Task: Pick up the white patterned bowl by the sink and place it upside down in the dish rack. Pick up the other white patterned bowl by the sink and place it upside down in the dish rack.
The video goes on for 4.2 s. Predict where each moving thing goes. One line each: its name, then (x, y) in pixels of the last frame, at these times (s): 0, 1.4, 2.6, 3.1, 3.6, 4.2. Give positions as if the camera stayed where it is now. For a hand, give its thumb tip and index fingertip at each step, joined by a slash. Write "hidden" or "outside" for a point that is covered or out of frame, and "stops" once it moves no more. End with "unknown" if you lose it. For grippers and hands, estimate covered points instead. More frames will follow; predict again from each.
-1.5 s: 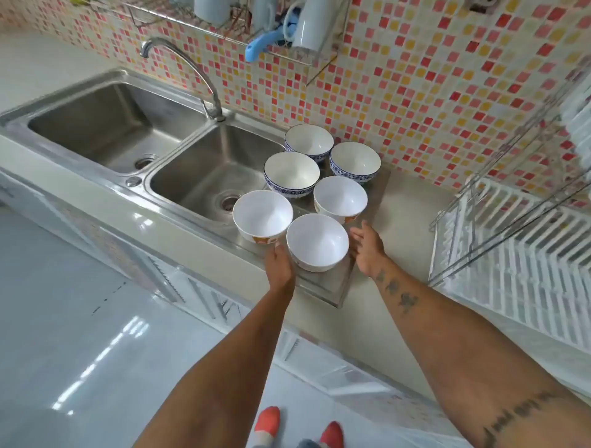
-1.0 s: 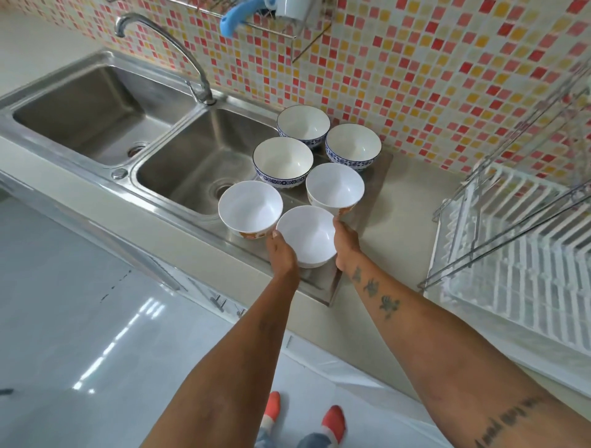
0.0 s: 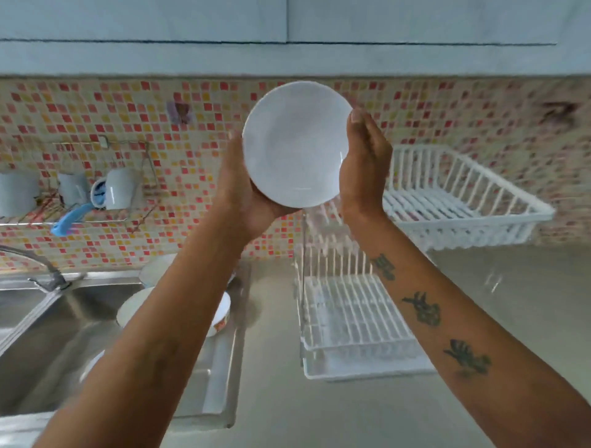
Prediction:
white bowl with cartoon pattern: (299, 144) (466, 200) hidden hidden hidden hidden
left hand: (256, 131)/(293, 132) (454, 224)/(440, 187) (102, 178)/(115, 187) (30, 328)/(60, 349) (74, 361)/(95, 361) (63, 358)/(94, 353)
right hand: (351, 120)/(337, 132) (465, 180)/(460, 186) (153, 162)/(146, 172) (143, 325)/(151, 328) (144, 341)/(141, 347) (144, 334)/(136, 339)

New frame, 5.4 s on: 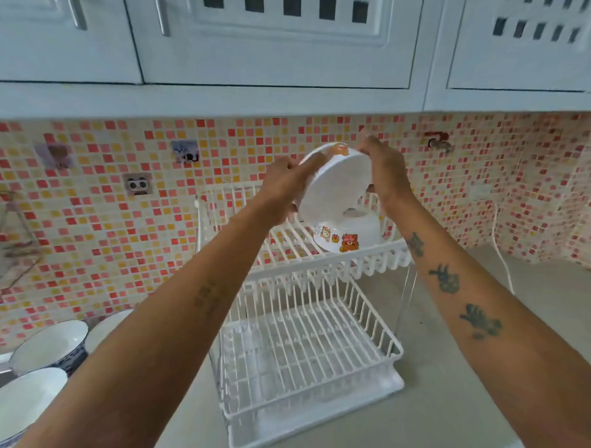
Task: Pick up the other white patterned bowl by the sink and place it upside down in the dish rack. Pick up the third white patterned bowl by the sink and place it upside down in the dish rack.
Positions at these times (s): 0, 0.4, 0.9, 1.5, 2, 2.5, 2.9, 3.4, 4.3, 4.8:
white bowl with cartoon pattern: (334, 183) (353, 195) (356, 218) (350, 232) stops
white bowl with cartoon pattern: (105, 391) (105, 391) (105, 391) (105, 391) (105, 391) (105, 391) (105, 391) (106, 391) (56, 298) (211, 178)
left hand: (329, 148)/(315, 174) (368, 212)/(342, 184) (365, 236)/(341, 205) (309, 177)/(298, 186) (12, 227)/(30, 241) outside (46, 414)/(70, 411) (63, 408)/(77, 404) (19, 320)/(36, 311) (177, 178)/(210, 162)
right hand: (362, 132)/(352, 158) (354, 176)/(358, 177) (354, 195)/(353, 193) (334, 168)/(329, 168) (47, 195)/(24, 202) (80, 333)/(92, 336) (119, 342)/(126, 357) (125, 354)/(128, 365) (84, 259)/(98, 256) (253, 148)/(260, 147)

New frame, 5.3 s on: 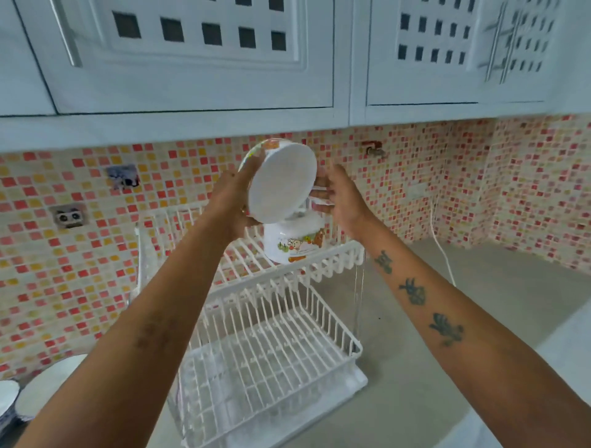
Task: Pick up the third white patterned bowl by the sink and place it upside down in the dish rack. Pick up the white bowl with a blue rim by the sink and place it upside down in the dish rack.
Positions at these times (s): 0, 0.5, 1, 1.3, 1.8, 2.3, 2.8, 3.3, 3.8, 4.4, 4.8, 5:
white bowl with cartoon pattern: (279, 180) (301, 197) (302, 216) (302, 225) (300, 224) (295, 221) stops
left hand: (262, 153)/(263, 171) (315, 216)/(288, 188) (313, 236)/(286, 207) (313, 247)/(289, 213) (314, 241)/(287, 208) (186, 186)/(190, 199) outside outside outside outside outside outside
right hand: (329, 163)/(307, 176) (320, 181)/(309, 198) (318, 197)/(311, 213) (308, 203)/(310, 218) (311, 201)/(316, 214) (222, 169)/(216, 182) outside outside outside outside outside outside

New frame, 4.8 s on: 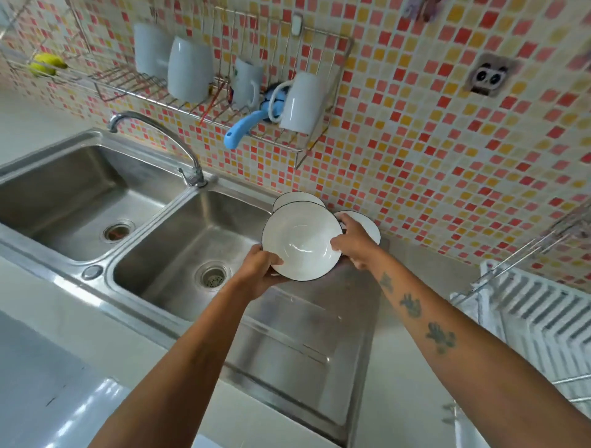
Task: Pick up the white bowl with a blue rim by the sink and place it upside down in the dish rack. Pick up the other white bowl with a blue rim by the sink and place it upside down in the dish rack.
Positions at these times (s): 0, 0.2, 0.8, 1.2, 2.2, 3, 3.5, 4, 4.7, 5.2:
white bowl with blue rim: (302, 240) (359, 186) outside outside outside outside stops
white bowl with blue rim: (364, 227) (364, 227) (364, 227) (364, 227) (364, 227) (364, 227) (364, 227) (351, 234) (363, 219) (508, 124)
left hand: (280, 264)/(279, 247) (332, 198)/(337, 188) outside outside outside (405, 159)/(387, 164) (343, 215)/(326, 223) (346, 225)/(330, 231) (342, 235)/(339, 221) (461, 65)/(508, 107)
right hand: (335, 245)/(327, 222) (408, 195)/(401, 157) unknown

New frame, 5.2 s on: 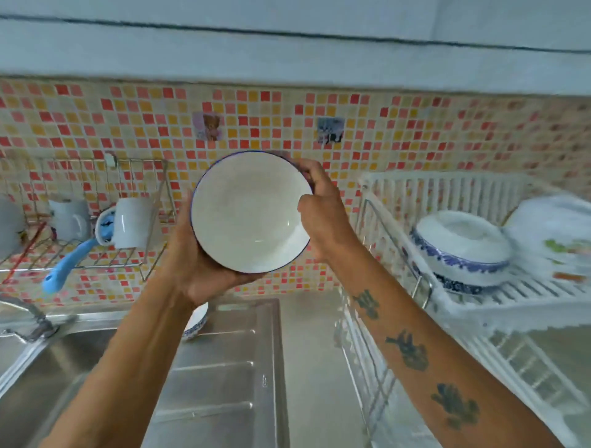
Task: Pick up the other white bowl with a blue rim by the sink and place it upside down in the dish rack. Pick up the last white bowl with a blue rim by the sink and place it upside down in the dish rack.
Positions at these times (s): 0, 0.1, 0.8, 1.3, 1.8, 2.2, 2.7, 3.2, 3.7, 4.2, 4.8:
white bowl with blue rim: (251, 212) (283, 201) (544, 200) (491, 231) (476, 237) (473, 237) (473, 243) stops
white bowl with blue rim: (196, 320) (196, 320) (196, 320) (196, 320) (196, 320) (196, 320) (196, 320) (196, 320) (196, 320) (174, 314) (178, 313)
left hand: (205, 185)/(258, 196) (229, 172)/(295, 188) (583, 221)/(492, 160) (520, 264)/(464, 203) (507, 275)/(458, 210) (510, 270)/(446, 201) (382, 195)/(339, 172) (183, 278)/(178, 288) (121, 325)/(117, 336) (160, 312)/(159, 329) (166, 340)/(161, 327)
right hand: (304, 205)/(284, 166) (344, 189)/(319, 142) outside/(520, 164) (502, 210)/(486, 208) (485, 220)/(475, 215) (481, 215)/(473, 211) (400, 173)/(400, 141) (185, 235)/(191, 216) (179, 304)/(190, 298) (186, 309)/(204, 309) (195, 331)/(199, 312)

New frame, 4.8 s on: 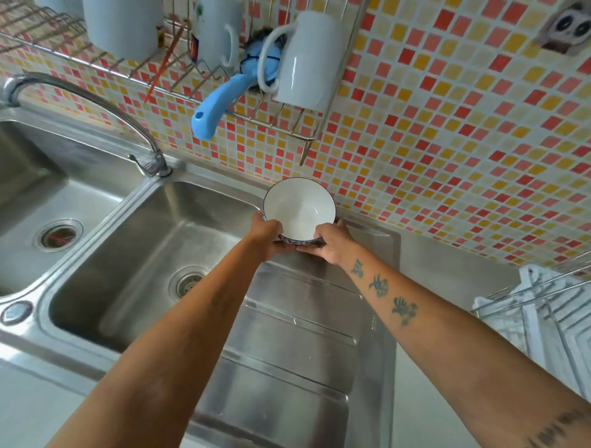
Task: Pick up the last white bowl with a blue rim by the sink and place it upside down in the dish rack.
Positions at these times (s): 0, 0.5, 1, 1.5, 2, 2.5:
white bowl with blue rim: (299, 211) (378, 206) hidden hidden hidden hidden
left hand: (281, 236)/(275, 216) (342, 248)/(367, 190) unknown
right hand: (314, 240)/(320, 218) (400, 223)/(396, 212) unknown

